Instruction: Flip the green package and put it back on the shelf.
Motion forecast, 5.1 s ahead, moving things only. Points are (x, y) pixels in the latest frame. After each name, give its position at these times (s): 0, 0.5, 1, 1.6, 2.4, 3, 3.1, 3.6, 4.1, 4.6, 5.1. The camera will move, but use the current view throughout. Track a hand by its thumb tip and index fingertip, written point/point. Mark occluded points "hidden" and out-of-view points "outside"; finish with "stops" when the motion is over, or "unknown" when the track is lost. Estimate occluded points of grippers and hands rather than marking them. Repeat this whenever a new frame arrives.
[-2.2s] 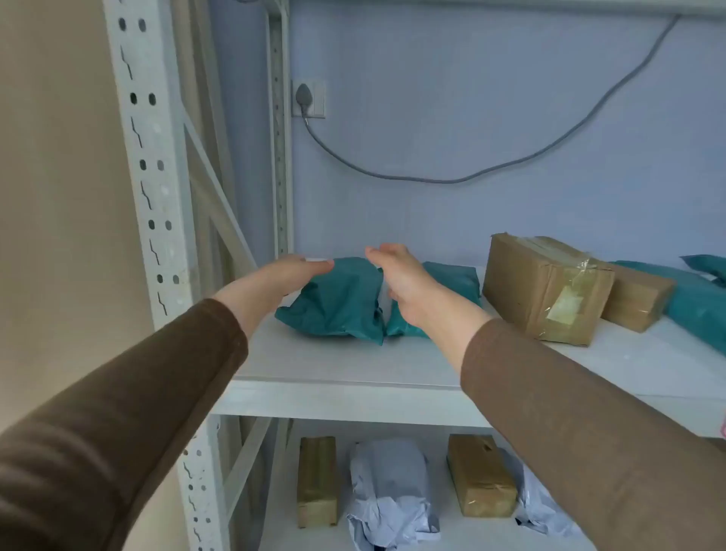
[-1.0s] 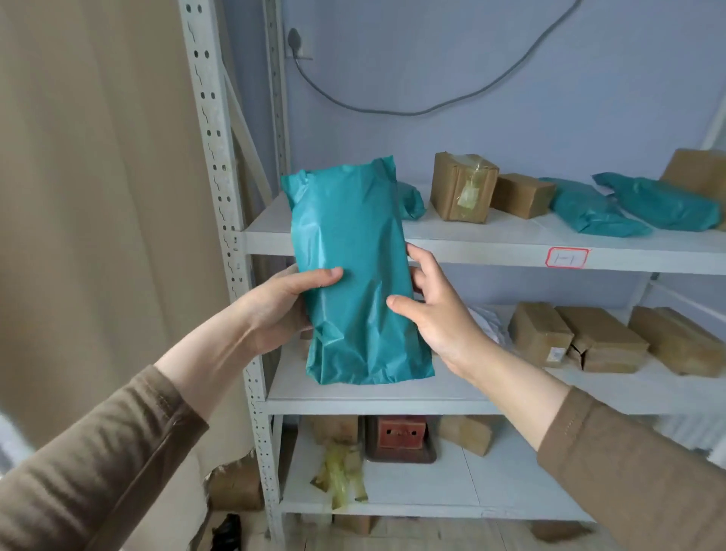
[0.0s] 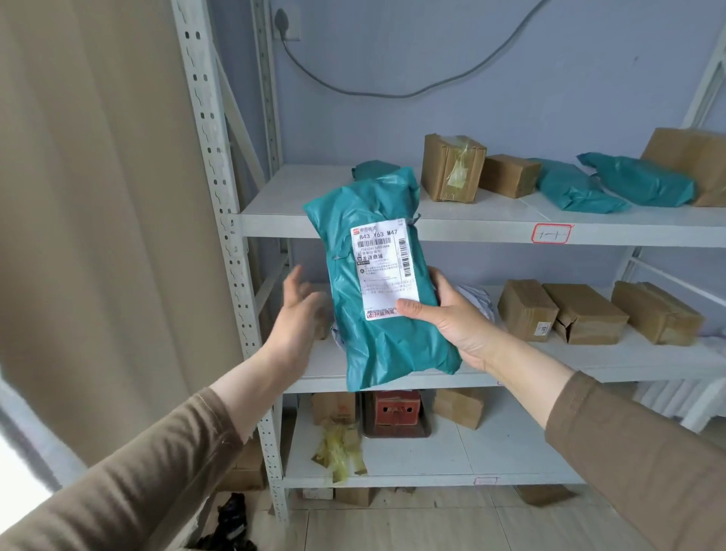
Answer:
green plastic mailer package: (380, 278) (333, 198) (305, 168) (310, 181) stops
green plastic mailer package: (372, 169) (372, 169) (372, 169) (372, 169) (389, 178) (468, 237) (481, 266) (515, 326) (500, 343) (492, 300) (434, 201)
left hand: (334, 290)/(308, 259) (340, 219)/(305, 214) (310, 174)/(292, 171) (347, 147)/(329, 124) (388, 180)/(354, 168) (450, 268)/(401, 209) (464, 293)/(421, 240) (456, 331)/(472, 294) (442, 322)/(467, 278) (480, 326)/(465, 306) (419, 209)/(392, 198)
right hand: (390, 305)/(405, 272) (356, 226)/(370, 208) (319, 181)/(331, 173) (388, 143)/(387, 133) (399, 174)/(410, 177) (489, 256)/(482, 240) (504, 291)/(498, 262) (557, 311)/(524, 310) (517, 353)/(508, 312) (506, 318)/(516, 280) (454, 217)/(460, 192)

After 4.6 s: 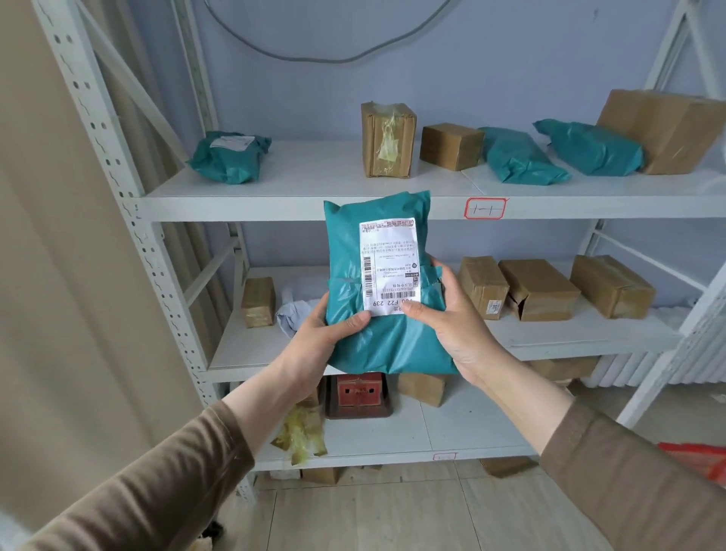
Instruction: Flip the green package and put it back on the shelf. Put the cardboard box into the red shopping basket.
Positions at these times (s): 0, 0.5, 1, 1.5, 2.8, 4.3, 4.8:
green plastic mailer package: (383, 284) (338, 177) (317, 155) stops
taped cardboard box with label: (388, 140) (388, 140) (388, 140) (388, 140) (483, 181) (452, 226) (474, 241)
left hand: (370, 313)/(364, 291) (323, 185)/(298, 174) (307, 153)/(288, 144) (319, 136)/(293, 115) (469, 245)/(451, 208) (401, 251)/(406, 235) (406, 261)/(407, 260)
right hand: (399, 303)/(416, 261) (360, 194)/(371, 165) (343, 164)/(347, 142) (381, 131)/(372, 125) (521, 203)/(507, 210) (494, 243)/(528, 211) (495, 255)/(526, 222)

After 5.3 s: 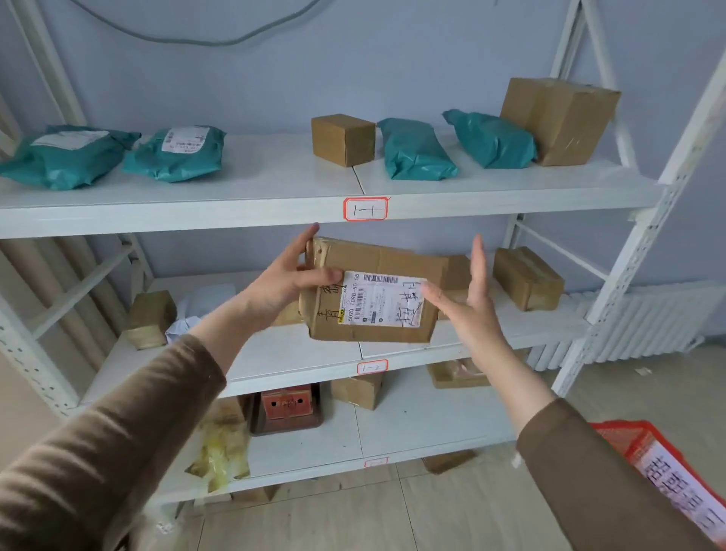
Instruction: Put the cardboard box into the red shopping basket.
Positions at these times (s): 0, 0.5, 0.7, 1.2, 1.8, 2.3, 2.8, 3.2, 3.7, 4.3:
taped cardboard box with label: (372, 291) (460, 331) (501, 328) (570, 359) outside outside outside (709, 455) (633, 479) (610, 480)
left hand: (344, 279)/(322, 227) (424, 244)/(414, 224) (458, 299)/(438, 290) (549, 340)/(546, 344) outside outside outside outside/(700, 456) (643, 484)/(630, 485) (617, 488)/(605, 488)
right hand: (417, 285)/(467, 236) (479, 339)/(479, 309) (521, 340)/(515, 327) (592, 370)/(589, 365) outside outside outside outside (666, 480)/(655, 481) (641, 488)/(634, 483)

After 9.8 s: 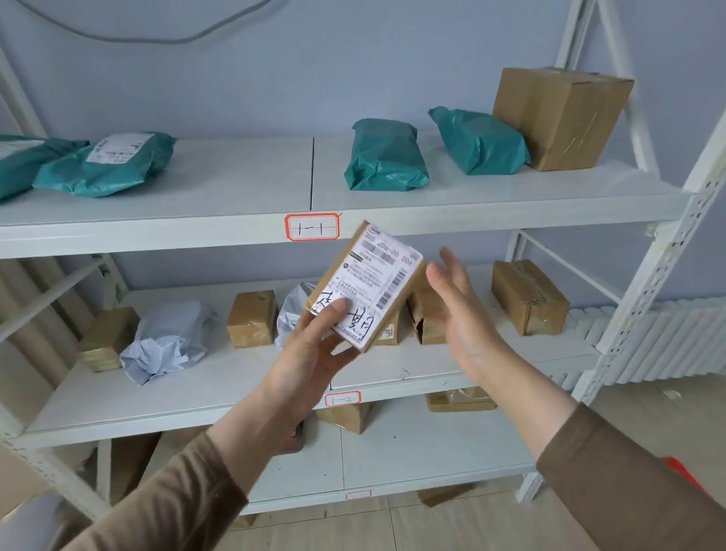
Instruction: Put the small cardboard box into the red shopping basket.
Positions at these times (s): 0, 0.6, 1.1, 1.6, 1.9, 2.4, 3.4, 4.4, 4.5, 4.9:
small cardboard box: (365, 285) (388, 285) (475, 313) (600, 362) outside outside outside (673, 521) (668, 520) (653, 516)
left hand: (352, 309)/(353, 294) (353, 305)/(349, 278) (457, 332)/(445, 305) (575, 368)/(568, 347) (716, 413)/(699, 389) outside outside (692, 533)/(697, 542) (690, 533)/(691, 543) (667, 530)/(673, 542)
right hand: (419, 261)/(436, 244) (410, 295)/(402, 277) (497, 324)/(501, 319) (625, 377)/(628, 365) outside outside outside (696, 532)/(683, 536) (689, 531)/(676, 535) (672, 527)/(661, 530)

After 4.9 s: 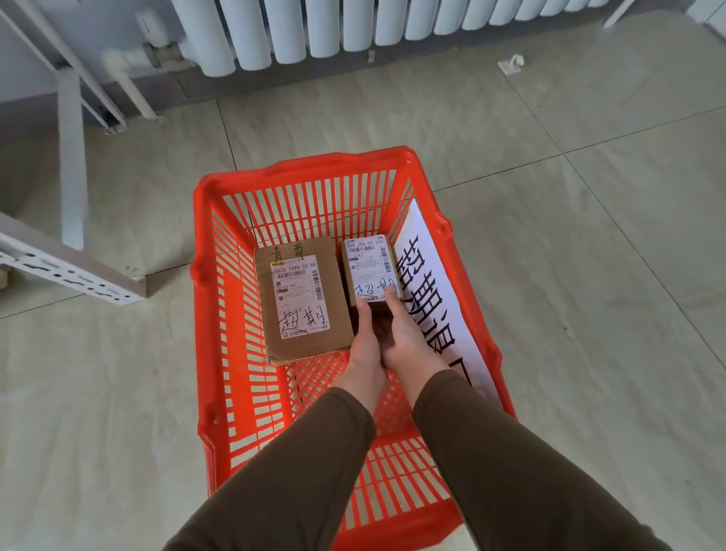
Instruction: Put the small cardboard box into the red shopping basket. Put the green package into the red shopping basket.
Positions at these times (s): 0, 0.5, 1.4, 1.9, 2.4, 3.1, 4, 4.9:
small cardboard box: (371, 273) (366, 269) (343, 251) (343, 251) hidden hidden hidden hidden

